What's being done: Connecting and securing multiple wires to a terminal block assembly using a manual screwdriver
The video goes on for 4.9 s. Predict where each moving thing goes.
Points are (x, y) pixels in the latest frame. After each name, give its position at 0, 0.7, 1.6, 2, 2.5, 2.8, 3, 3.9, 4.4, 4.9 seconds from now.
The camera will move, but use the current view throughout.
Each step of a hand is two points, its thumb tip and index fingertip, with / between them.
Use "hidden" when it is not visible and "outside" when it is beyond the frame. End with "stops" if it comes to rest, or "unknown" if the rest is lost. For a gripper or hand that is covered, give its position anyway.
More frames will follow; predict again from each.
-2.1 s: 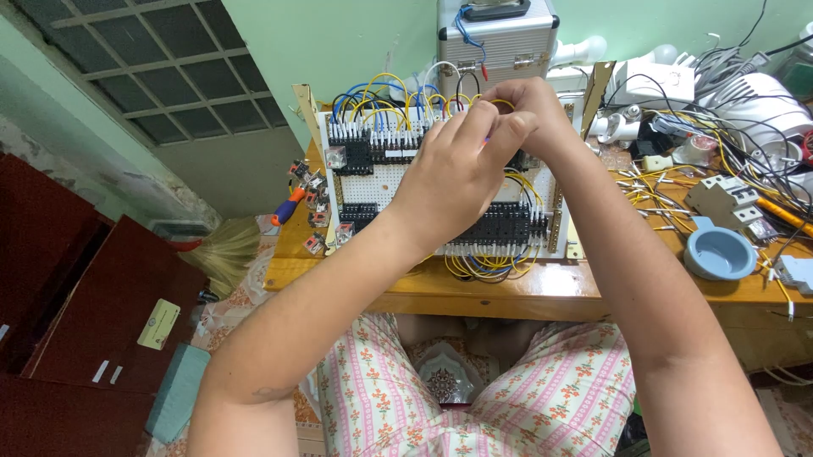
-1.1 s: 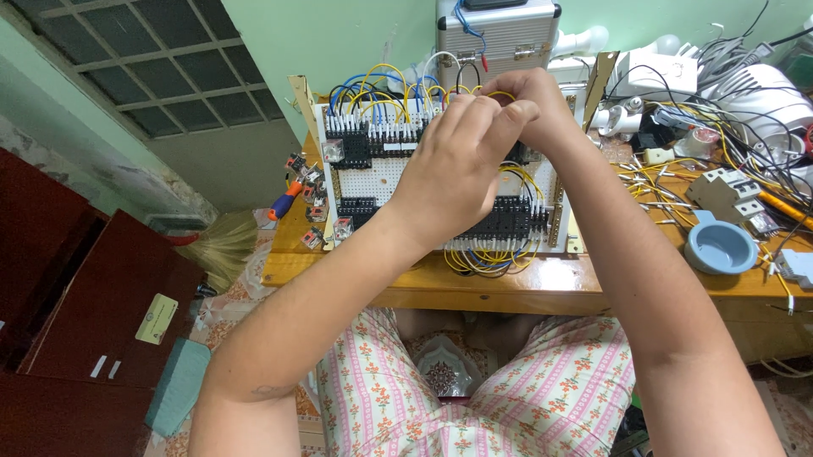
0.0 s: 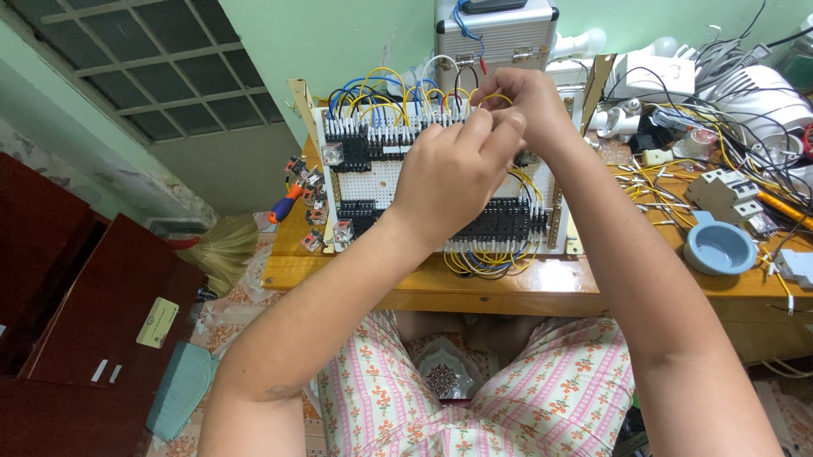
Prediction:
short yellow jumper wire: (497, 95) (496, 96) (492, 97) (498, 111) (495, 88) (492, 84) (491, 85) (488, 82) (485, 80) hidden
left hand: (517, 140)/(510, 124) (493, 174)/(514, 109) (504, 150)/(502, 136) (501, 147)/(496, 128) (503, 155)/(496, 141) (506, 144)/(499, 134) (506, 141)/(497, 134) (525, 125)/(529, 47) (527, 119)/(526, 81) (515, 138)/(541, 62)
right hand: (487, 116)/(475, 106) (488, 116)/(476, 106) (489, 101)/(478, 103) (513, 122)/(514, 130) (501, 105)/(505, 96) (496, 98)/(498, 91) (494, 97)/(495, 89) (497, 85)/(511, 99) (490, 90)/(494, 84) (503, 91)/(493, 85)

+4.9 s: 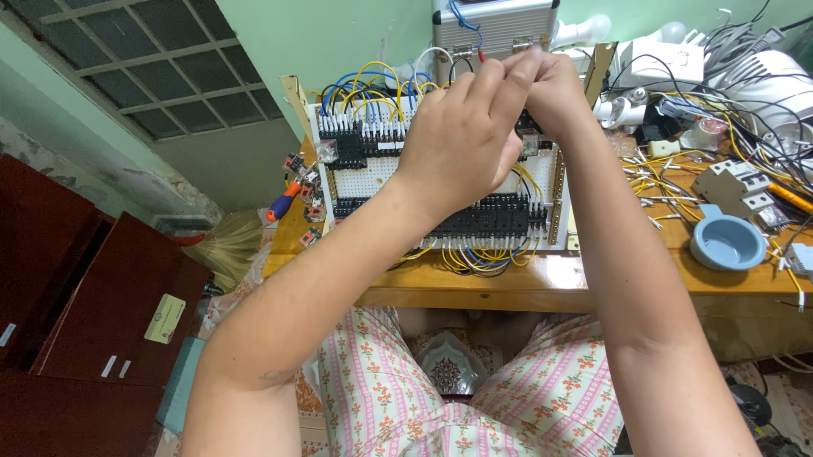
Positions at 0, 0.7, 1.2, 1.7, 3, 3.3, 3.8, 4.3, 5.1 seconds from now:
left hand: (510, 132)/(535, 53) (514, 109)/(509, 83) (513, 123)/(517, 74) (521, 107)/(497, 79) (491, 115)/(475, 112) (496, 117)/(479, 109) (524, 121)/(507, 91) (510, 131)/(526, 106) (494, 130)/(553, 109)
right hand: (499, 83)/(489, 77) (503, 88)/(491, 78) (497, 91)/(492, 77) (497, 91)/(492, 75) (487, 96)/(489, 83) (485, 97)/(489, 84) (503, 97)/(491, 88) (499, 100)/(493, 87) (504, 91)/(496, 82)

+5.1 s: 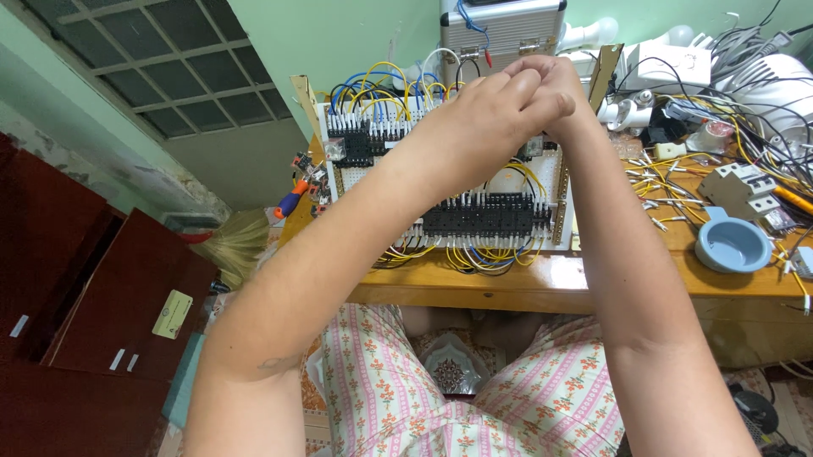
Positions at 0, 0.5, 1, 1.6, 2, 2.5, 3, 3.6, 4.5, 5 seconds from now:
orange and blue screwdriver: (513, 104) (516, 99) (278, 219) (323, 315) (337, 313) (334, 312) (334, 315) (335, 311) (320, 263) (384, 182)
left hand: (501, 129)/(560, 109) (514, 104)/(551, 74) (291, 256)/(302, 234) (330, 327)/(331, 307) (340, 328)/(344, 313) (337, 328)/(342, 312) (337, 330)/(341, 315) (338, 327)/(341, 312) (299, 269)/(280, 260) (385, 188)/(370, 178)
right hand: (511, 91)/(503, 83) (518, 97)/(522, 95) (493, 99)/(496, 86) (531, 71)/(530, 71) (429, 190)/(428, 175) (428, 171)/(434, 174) (428, 175)/(433, 176) (440, 172)/(431, 184) (426, 179)/(427, 192) (426, 179)/(425, 192)

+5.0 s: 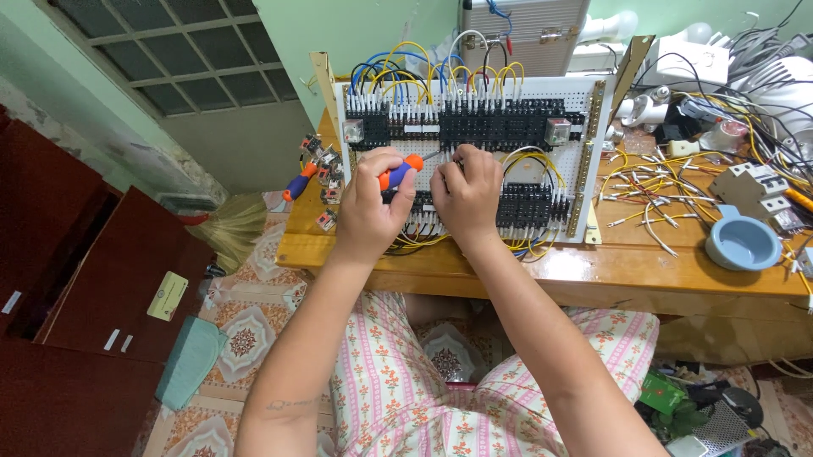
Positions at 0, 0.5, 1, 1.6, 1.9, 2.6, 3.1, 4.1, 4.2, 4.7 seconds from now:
orange and blue screwdriver: (412, 165) hidden hidden (422, 168) (412, 209) (430, 222) (441, 222) (434, 220) (439, 219) (447, 312)
short black jumper wire: hidden hidden hidden hidden (447, 165) (450, 165) (452, 163) (450, 166) (460, 182) (469, 251)
left hand: (412, 172)/(397, 160) (453, 176)/(464, 158) (457, 165)/(460, 123) (418, 168)/(418, 159) (399, 215)/(396, 209) (431, 244)/(430, 233) (447, 230)/(437, 205) (441, 234)/(431, 191) (437, 238)/(438, 208) (467, 304)/(468, 296)
right hand: (447, 166)/(446, 178) (448, 163)/(448, 171) (443, 161)/(447, 159) (439, 194)/(442, 194) (456, 147)/(450, 153) (464, 152)/(460, 154) (462, 149)/(459, 151) (441, 158)/(431, 141) (455, 182)/(444, 155) (475, 282)/(451, 245)

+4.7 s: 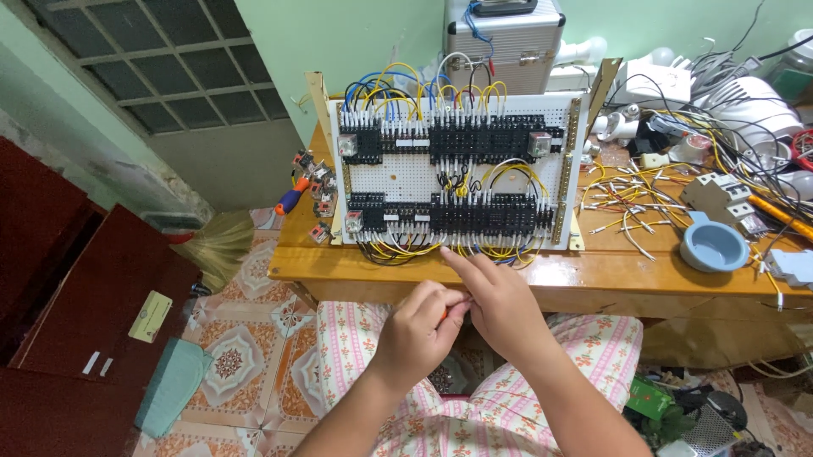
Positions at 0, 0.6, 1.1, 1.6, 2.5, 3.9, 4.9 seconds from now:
orange and blue screwdriver: (443, 315) hidden hidden (422, 345) (455, 345) (473, 138) hidden
short black jumper wire: (462, 255) (475, 340) (482, 346) (480, 340) (498, 337) (526, 76) (514, 87)
left hand: (462, 306)/(463, 299) (458, 328)/(452, 326) (456, 340)/(449, 337) (450, 341)/(449, 337) (481, 338)/(478, 338) (472, 151)/(463, 111) (526, 133)/(538, 141)
right hand: (468, 287)/(445, 251) (497, 353)/(486, 352) (504, 349)/(501, 343) (502, 339)/(501, 330) (509, 341)/(519, 332) (506, 98)/(510, 88) (496, 111)/(501, 105)

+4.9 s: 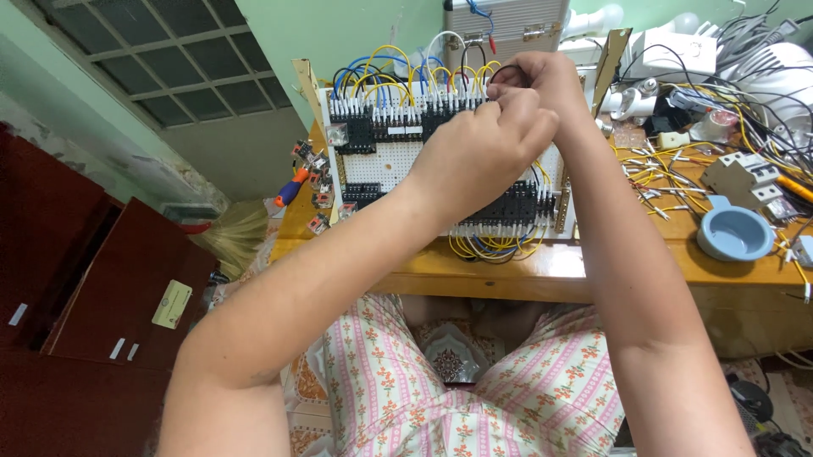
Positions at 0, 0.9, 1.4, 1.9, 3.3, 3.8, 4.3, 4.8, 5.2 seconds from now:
orange and blue screwdriver: hidden hidden hidden (500, 90) (466, 102) (463, 110) (483, 109) hidden hidden
left hand: (509, 119)/(520, 128) (510, 130)/(540, 59) (506, 132)/(530, 44) (515, 93)/(487, 83) (477, 103)/(470, 84) (475, 108)/(465, 90) (493, 110)/(480, 97) (506, 111)/(498, 97) (505, 109)/(496, 90)
right hand: (491, 95)/(496, 87) (506, 79)/(496, 83) (499, 76)/(498, 87) (493, 101)/(492, 85) (500, 93)/(492, 87) (500, 90)/(489, 88) (497, 93)/(495, 100) (500, 95)/(515, 101) (503, 95)/(509, 103)

